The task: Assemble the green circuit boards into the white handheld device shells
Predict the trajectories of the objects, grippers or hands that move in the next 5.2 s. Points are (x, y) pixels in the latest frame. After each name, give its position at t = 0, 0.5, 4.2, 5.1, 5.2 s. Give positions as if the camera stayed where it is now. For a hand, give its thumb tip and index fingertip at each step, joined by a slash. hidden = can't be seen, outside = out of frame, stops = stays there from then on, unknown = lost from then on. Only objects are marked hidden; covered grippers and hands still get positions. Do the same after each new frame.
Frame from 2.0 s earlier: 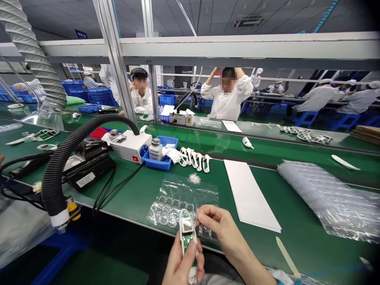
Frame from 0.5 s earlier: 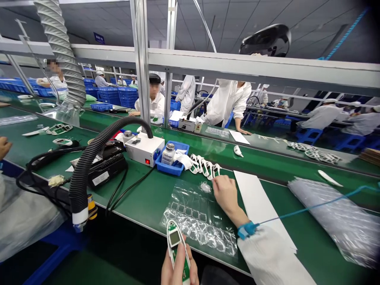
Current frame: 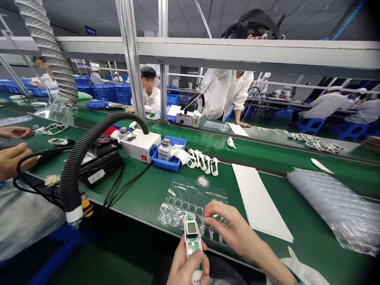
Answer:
white device shell with green circuit board: (194, 244) (209, 248) (176, 246) stops
white front cover with buttons: (321, 165) (321, 165) (192, 243) stops
left hand: (204, 246)/(205, 246) (223, 259)/(214, 241) (195, 245)/(188, 250) (191, 241)/(186, 247) (193, 243)/(188, 247)
right hand: (208, 216)/(209, 221) (225, 250)/(228, 266) (206, 201)/(204, 207) (207, 207)/(207, 216) (203, 211)/(204, 222)

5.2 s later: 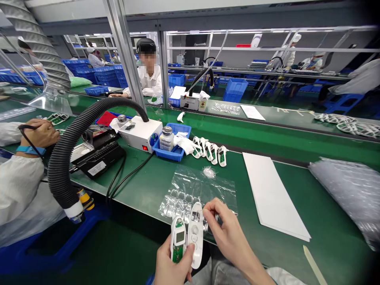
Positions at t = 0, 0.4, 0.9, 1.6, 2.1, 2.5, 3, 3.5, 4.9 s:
white device shell with green circuit board: (178, 241) (180, 243) (175, 248) (73, 252) (76, 253) (67, 258) (95, 261) (118, 270) (146, 260)
white front cover with buttons: (195, 234) (197, 234) (193, 239) (93, 238) (92, 242) (81, 248) (128, 261) (144, 268) (154, 259)
clear plastic display window: (200, 211) (198, 216) (193, 219) (88, 229) (88, 231) (76, 238) (127, 240) (143, 245) hidden
left hand: (196, 241)/(190, 243) (200, 240)/(192, 244) (194, 246)/(187, 249) (60, 239)/(85, 233) (66, 240)/(94, 234) (54, 244)/(84, 238) (86, 244)/(108, 241) (114, 247)/(133, 243) (154, 253)/(157, 236)
right hand: (207, 209)/(209, 220) (204, 213)/(205, 223) (197, 221)/(203, 222) (91, 220)/(91, 234) (90, 224)/(90, 237) (80, 229)/(81, 242) (132, 245)/(121, 254) (151, 252)/(138, 267) (146, 280)/(150, 249)

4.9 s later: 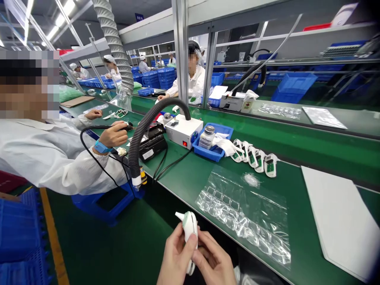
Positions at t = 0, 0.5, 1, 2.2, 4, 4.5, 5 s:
white device shell with green circuit board: (188, 236) (257, 276) (324, 269) (329, 255) hidden hidden hidden
white front cover with buttons: (195, 238) (270, 284) (340, 275) (334, 257) hidden hidden hidden
white front cover with buttons: hidden outside outside outside outside (354, 128) (361, 167)
right hand: (190, 251)/(191, 229) (275, 275)/(251, 250) (364, 261)/(335, 246) (351, 242)/(356, 257) (321, 142)/(324, 139) (329, 144)/(329, 143) (286, 169)/(294, 178)

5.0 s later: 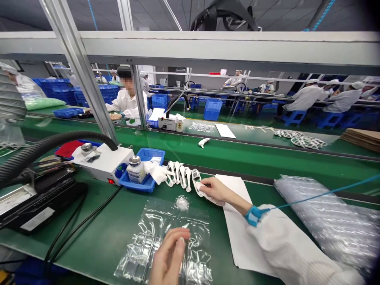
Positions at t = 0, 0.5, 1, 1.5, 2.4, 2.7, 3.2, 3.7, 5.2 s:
white device shell with green circuit board: (198, 183) (175, 253) (181, 282) outside outside outside outside outside outside
white front cover with buttons: (215, 200) outside outside outside outside outside outside outside outside
clear plastic display window: hidden hidden hidden hidden (166, 252) (153, 276) (151, 282) (149, 281) outside
left hand: (184, 237)/(190, 238) (179, 251)/(186, 248) outside outside outside outside outside outside outside
right hand: (201, 189)/(207, 196) (207, 273)/outside outside/(192, 281) (190, 206)/(189, 213) (168, 247)/(169, 256) (160, 266)/(164, 281) (157, 273)/outside (150, 283)/outside outside

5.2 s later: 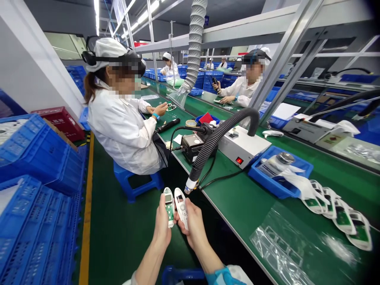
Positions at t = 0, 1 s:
white device shell with green circuit board: (169, 207) (197, 238)
white front cover with buttons: (181, 208) (228, 263)
clear plastic display window: (179, 198) (227, 241)
left hand: (166, 194)/(177, 203) (195, 221)/(207, 226)
right hand: (186, 194)/(177, 204) (238, 255)/(217, 245)

